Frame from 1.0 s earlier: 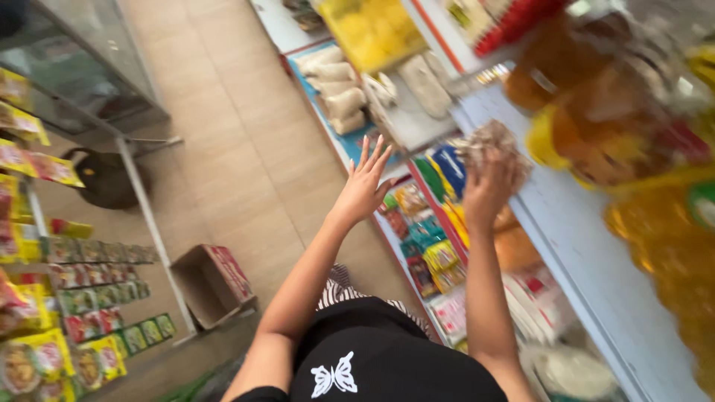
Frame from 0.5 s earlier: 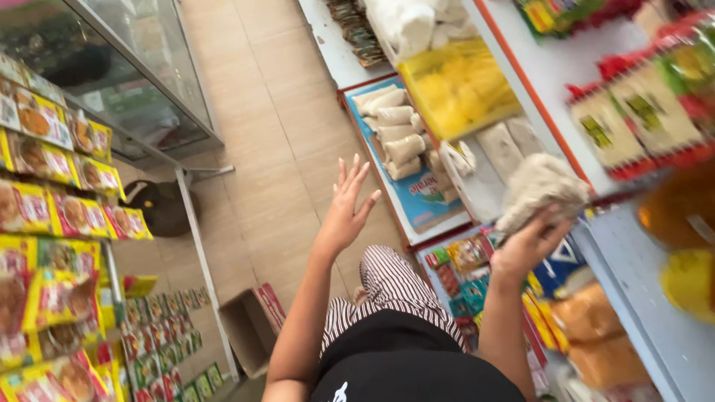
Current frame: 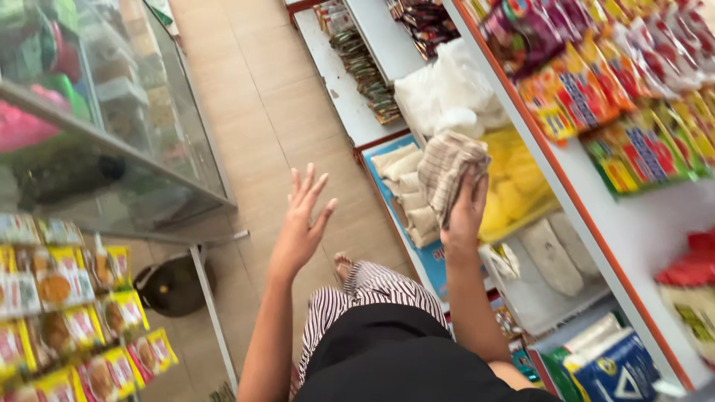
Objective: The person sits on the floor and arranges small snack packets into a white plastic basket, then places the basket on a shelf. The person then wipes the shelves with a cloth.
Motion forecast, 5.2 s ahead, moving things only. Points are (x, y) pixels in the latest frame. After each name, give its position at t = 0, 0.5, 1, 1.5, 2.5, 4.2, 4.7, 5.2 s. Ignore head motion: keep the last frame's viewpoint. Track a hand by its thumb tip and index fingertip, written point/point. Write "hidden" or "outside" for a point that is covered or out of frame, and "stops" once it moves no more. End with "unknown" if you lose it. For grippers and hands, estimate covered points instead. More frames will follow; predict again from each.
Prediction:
beige checked cloth: (450, 170) (444, 111) (457, 124) (500, 179) (535, 306) hidden (540, 378) (502, 246)
left hand: (334, 205)/(325, 175) (315, 179)/(307, 158) (328, 180)/(323, 160) (362, 180)/(365, 160) (387, 186)/(424, 167) (439, 278)/(485, 288) (414, 245)/(459, 246) (382, 247)/(411, 226)
right hand: (471, 175)/(473, 160) (444, 124)/(455, 115) (446, 141)/(445, 123) (490, 189)/(506, 176) (533, 296)/(548, 294) outside (522, 374)/(542, 386) (498, 252)/(521, 249)

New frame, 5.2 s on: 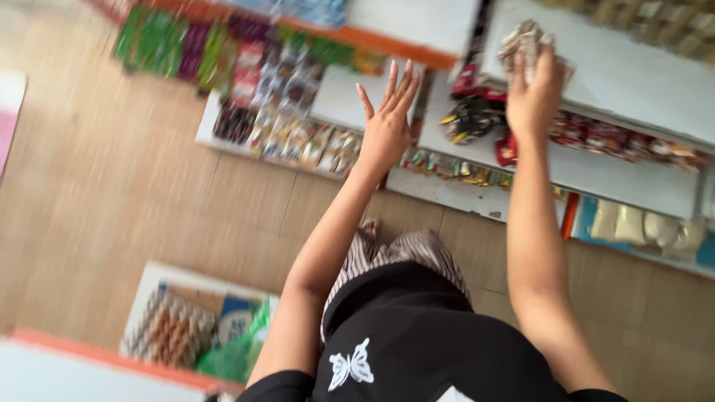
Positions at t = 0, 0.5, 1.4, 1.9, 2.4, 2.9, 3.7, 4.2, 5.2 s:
beige checked cloth: (530, 50) (480, 75) (562, 44) hidden hidden hidden hidden hidden hidden
strip of red and black Nescafe sachets: hidden hidden hidden (428, 53) (428, 53) (420, 68) (453, 33) (463, 26) (453, 28)
left hand: (393, 117)/(415, 71) (395, 139)/(391, 107) (392, 161)/(386, 128) (389, 133)/(386, 105) (389, 121)/(374, 97) (393, 114)/(377, 96) (432, 125)/(400, 79) (397, 108)/(398, 96) (408, 122)/(402, 114)
right hand: (527, 58)/(553, 42) (488, 76)/(489, 59) (544, 64)/(572, 34) (419, 128)/(423, 93) (388, 126)/(371, 93) (417, 131)/(411, 112) (478, 65)/(471, 54) (484, 61)/(492, 52) (462, 36)/(465, 39)

